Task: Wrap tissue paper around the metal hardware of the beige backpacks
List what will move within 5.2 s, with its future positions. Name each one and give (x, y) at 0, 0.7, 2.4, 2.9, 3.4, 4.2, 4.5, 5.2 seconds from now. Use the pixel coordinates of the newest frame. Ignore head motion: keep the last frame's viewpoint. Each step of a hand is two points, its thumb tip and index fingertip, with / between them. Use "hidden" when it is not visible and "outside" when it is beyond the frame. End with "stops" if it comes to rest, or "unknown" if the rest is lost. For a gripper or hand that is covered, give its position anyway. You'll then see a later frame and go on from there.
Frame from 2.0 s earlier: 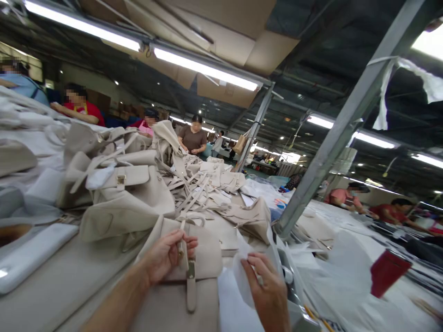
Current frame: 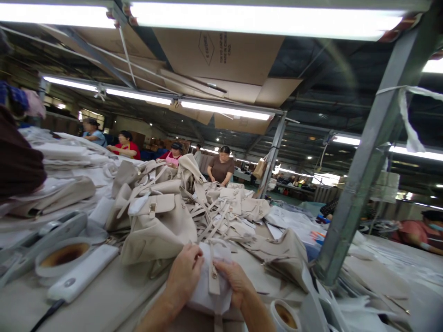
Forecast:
beige backpack with gold clasp: (197, 315) hidden (201, 316) (200, 314) (196, 314) (203, 310) (205, 306) (205, 328)
white tissue paper sheet: (210, 281) (222, 283) (226, 276) (214, 282) (207, 278) (207, 289) (204, 286) (201, 293)
right hand: (211, 262)/(209, 260) (214, 264)/(214, 260) (222, 280)/(230, 277) unknown

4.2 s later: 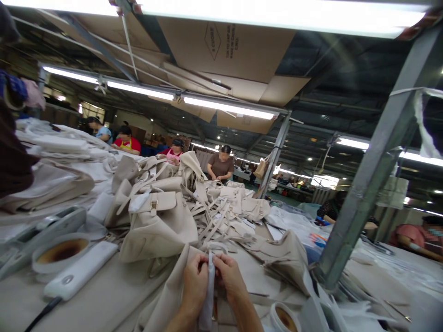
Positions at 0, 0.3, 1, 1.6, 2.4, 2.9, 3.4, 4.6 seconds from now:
beige backpack with gold clasp: (204, 312) (206, 308) (206, 331) (206, 331) outside outside (206, 328) (203, 316)
white tissue paper sheet: (208, 290) (205, 288) (202, 295) (200, 288) (199, 289) (199, 288) (202, 292) (203, 279)
piece of clear tape: hidden hidden hidden hidden hidden outside outside (205, 260)
right hand: (211, 256)/(212, 265) (211, 257)/(213, 265) (203, 256)/(208, 259) (267, 282)/(263, 286) outside outside outside (207, 267)/(211, 272)

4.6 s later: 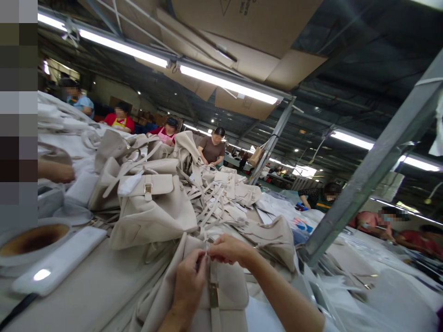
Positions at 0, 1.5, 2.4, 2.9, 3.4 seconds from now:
beige backpack with gold clasp: (206, 304) (205, 311) (209, 295) (211, 282) (231, 264)
white tissue paper sheet: (205, 267) (195, 280) (218, 276) (215, 273) (243, 254)
left hand: (208, 258)/(209, 257) (207, 252)/(199, 252) (216, 266)/(212, 273) (215, 263)/(210, 272) (240, 254)/(235, 263)
right hand: (209, 255)/(214, 261) (206, 246)/(204, 246) (229, 271)/(244, 259) (228, 273)/(237, 261) (261, 241)/(263, 223)

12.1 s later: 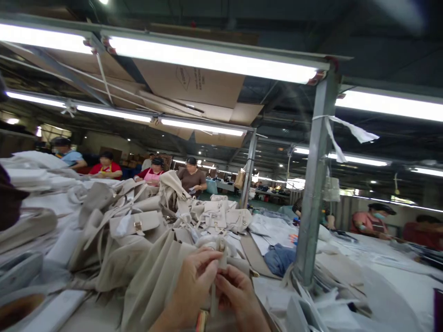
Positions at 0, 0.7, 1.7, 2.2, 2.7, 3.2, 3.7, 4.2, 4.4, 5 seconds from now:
beige backpack with wrapped handle: (204, 300) (206, 315) (198, 283) (201, 310) (203, 311) (200, 305) (195, 317) (195, 312) (195, 313) (197, 308)
left hand: (216, 262)/(224, 260) (211, 275)/(211, 273) (212, 273)/(210, 271) (214, 272)/(208, 270) (205, 266)/(208, 266) (208, 251)/(210, 260) (215, 266)/(211, 264) (201, 246)/(199, 248) (200, 249)/(199, 250) (198, 250)/(198, 253)
right hand: (214, 275)/(210, 278) (211, 276)/(210, 261) (215, 273)/(213, 261) (210, 269)/(213, 259) (211, 279)/(215, 274) (201, 300)/(199, 298) (193, 325)/(193, 320) outside outside/(274, 320) (273, 316)/(271, 305)

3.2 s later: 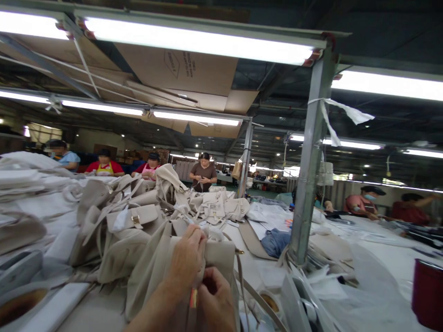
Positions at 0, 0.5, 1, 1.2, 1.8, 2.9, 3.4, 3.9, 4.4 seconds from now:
beige backpack with wrapped handle: (197, 290) (193, 301) (194, 296) stops
white tissue paper sheet: hidden outside outside outside outside outside outside outside (243, 280)
left hand: (204, 240)/(205, 248) (211, 253)/(208, 252) (197, 236)/(196, 238) (196, 238)/(196, 240) (195, 240)/(196, 243) (196, 243)/(197, 243) (196, 242)/(197, 242) (195, 242)/(196, 243) (207, 251)/(206, 247)
right hand: (198, 286)/(196, 284) (192, 309)/(192, 303) outside (286, 310)/(270, 298) (269, 294)/(267, 285) outside outside outside (262, 279)/(260, 280)

